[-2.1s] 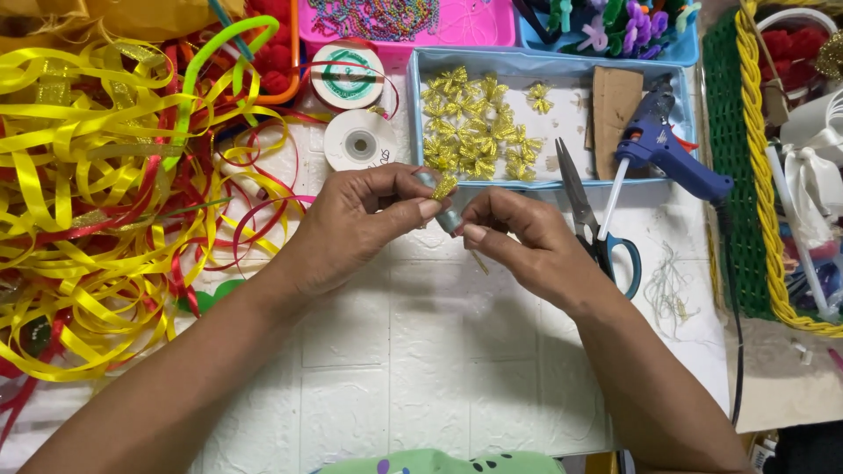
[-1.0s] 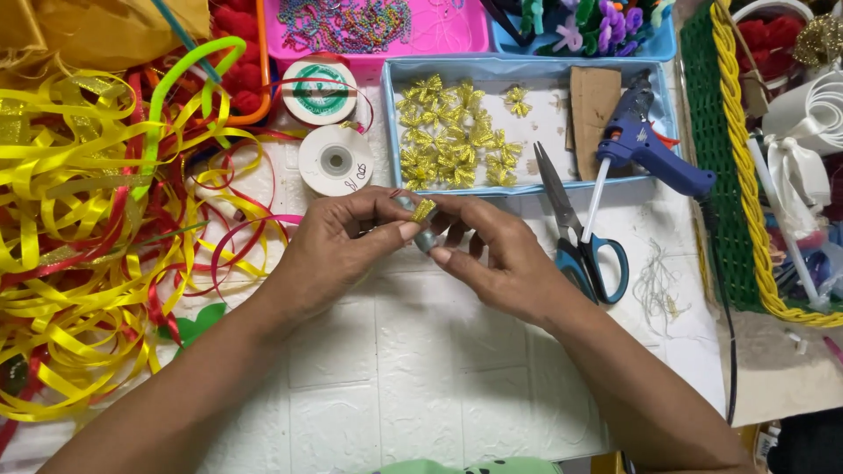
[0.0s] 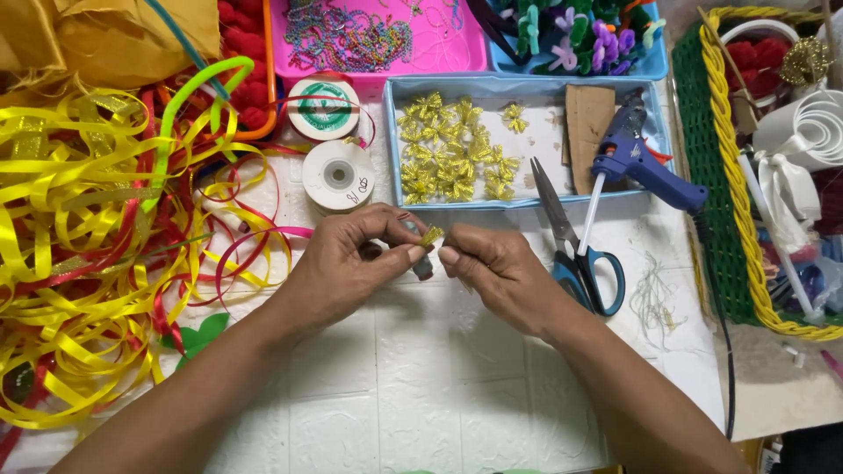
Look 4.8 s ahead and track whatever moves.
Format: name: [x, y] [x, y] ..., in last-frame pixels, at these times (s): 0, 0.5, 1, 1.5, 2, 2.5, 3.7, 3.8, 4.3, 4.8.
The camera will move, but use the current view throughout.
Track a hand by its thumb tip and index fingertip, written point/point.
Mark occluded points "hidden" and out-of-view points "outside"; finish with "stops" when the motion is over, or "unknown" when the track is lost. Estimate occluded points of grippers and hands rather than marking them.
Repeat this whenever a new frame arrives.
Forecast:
right hand: [442, 243]/[455, 284] [528, 113]/[513, 91] [484, 117]/[495, 111] [497, 112]/[500, 105] [479, 102]/[481, 100] [491, 99]/[484, 101] outside outside outside outside

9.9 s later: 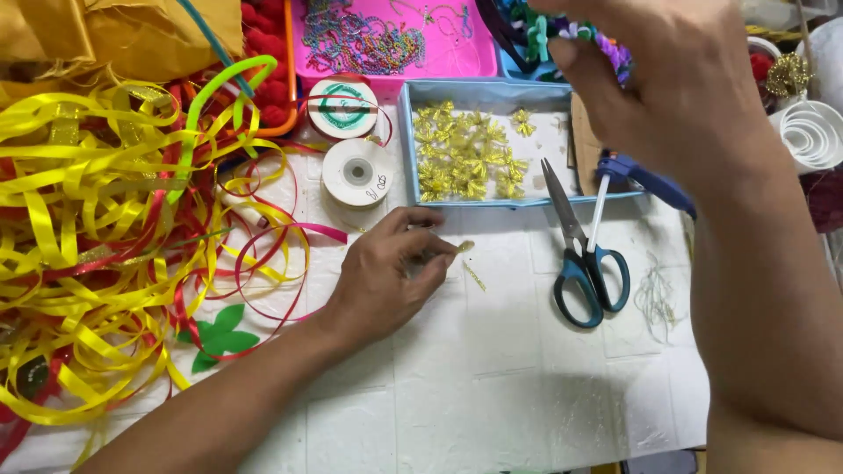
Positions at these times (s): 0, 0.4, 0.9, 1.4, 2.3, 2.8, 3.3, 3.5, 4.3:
folded gold glitter ribbon: [464, 246] [452, 238] [455, 234] [467, 246] [466, 244] [432, 216] [442, 220] [474, 252] [445, 222]
grey thread spool: hidden [461, 292] [461, 292] [461, 292] [461, 292] [461, 292] [485, 264] [488, 297] [471, 270]
left hand: [441, 258]/[451, 253] [443, 255]/[444, 248] [453, 257]/[453, 247] [471, 266]/[470, 253] [469, 261]/[469, 250] [437, 230]/[435, 215] [440, 237]/[440, 224] [472, 272]/[474, 256] [447, 236]/[448, 220]
right hand: [560, 35]/[542, 1] [542, 249]/[522, 223] [518, 252]/[499, 232] [463, 296]/[451, 286] [464, 285]/[453, 284] [480, 270]/[482, 261] [497, 263]/[494, 263] [483, 281]/[482, 278] [482, 280]/[478, 273]

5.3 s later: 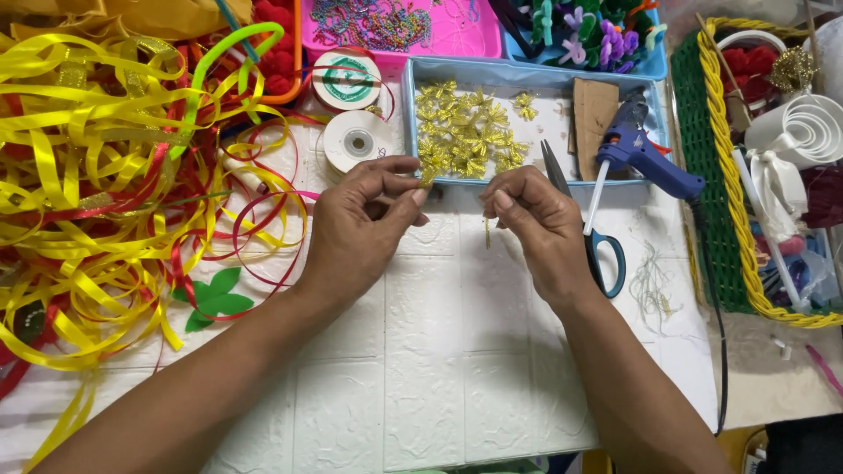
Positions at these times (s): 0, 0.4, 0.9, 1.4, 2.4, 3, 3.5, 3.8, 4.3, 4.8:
folded gold glitter ribbon: [427, 176] [445, 179] [396, 124] [397, 84] [496, 11] outside outside outside outside outside
left hand: [422, 193]/[425, 186] [439, 197]/[443, 188] [397, 144]/[400, 142] [399, 111]/[402, 111] [482, 49]/[483, 47] [497, 27]/[492, 43] [466, 17]/[467, 32] [474, 17]/[468, 41] outside/[492, 20] outside
right hand: [499, 191]/[492, 210] [484, 141]/[479, 155] [506, 129]/[497, 143] [486, 152]/[491, 167] [439, 184]/[449, 212] [460, 173]/[453, 144] [434, 153]/[385, 147] [421, 152]/[396, 160] [411, 165]/[377, 167] [405, 172]/[394, 191]

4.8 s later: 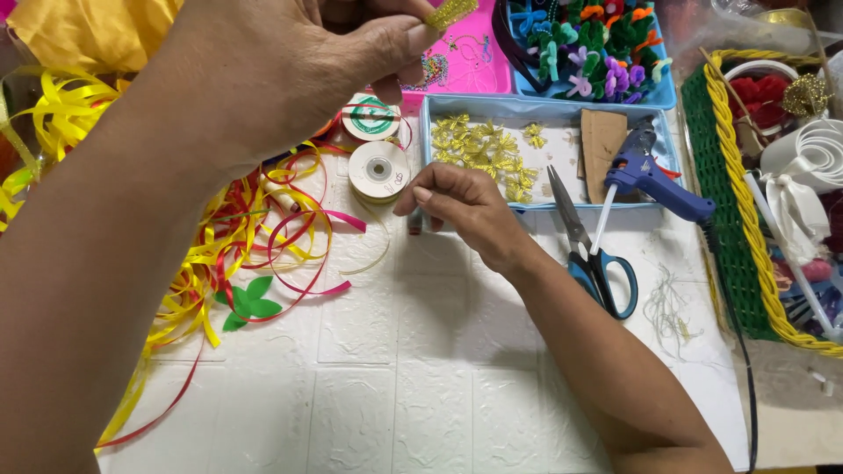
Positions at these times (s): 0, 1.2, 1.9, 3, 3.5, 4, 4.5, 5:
folded gold glitter ribbon: [450, 12] [485, 199] [478, 206] [457, 206] [484, 227] [437, 160] [430, 104] [394, 68]
left hand: [425, 31]/[438, 25] [469, 208]/[480, 205] [463, 222]/[474, 212] [439, 218]/[453, 206] [465, 236]/[476, 236] [429, 175]/[439, 163] [425, 131]/[430, 118] [390, 99]/[407, 89]
right hand: [415, 191]/[406, 208] [535, 138]/[534, 174] [543, 209]/[548, 232] [618, 128]/[542, 148] [562, 116]/[491, 153] [592, 214]/[574, 225] [593, 306]/[613, 274] [633, 301]/[644, 268]

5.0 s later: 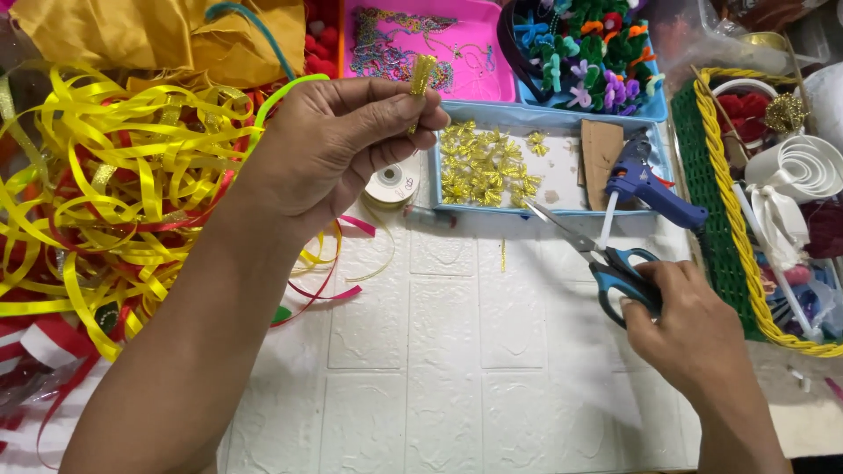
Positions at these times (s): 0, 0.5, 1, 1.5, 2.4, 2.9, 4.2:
folded gold glitter ribbon: [421, 75] [428, 83] [427, 83] [447, 120] [464, 178] [459, 181] [464, 185]
blue-handled scissors: [597, 255] [503, 221] [499, 219] [597, 247] [597, 264] [597, 278] hidden
left hand: [418, 106]/[432, 96] [424, 116]/[433, 111] [421, 114]/[426, 109] [434, 149]/[445, 139] [451, 196]/[457, 191] [446, 199]/[455, 200] [457, 203]/[461, 205]
right hand: [632, 304]/[640, 273] [538, 270]/[564, 236] [531, 260]/[554, 242] [608, 289]/[640, 276] [493, 185]/[479, 201] [506, 176]/[489, 172] [523, 169]/[515, 187]

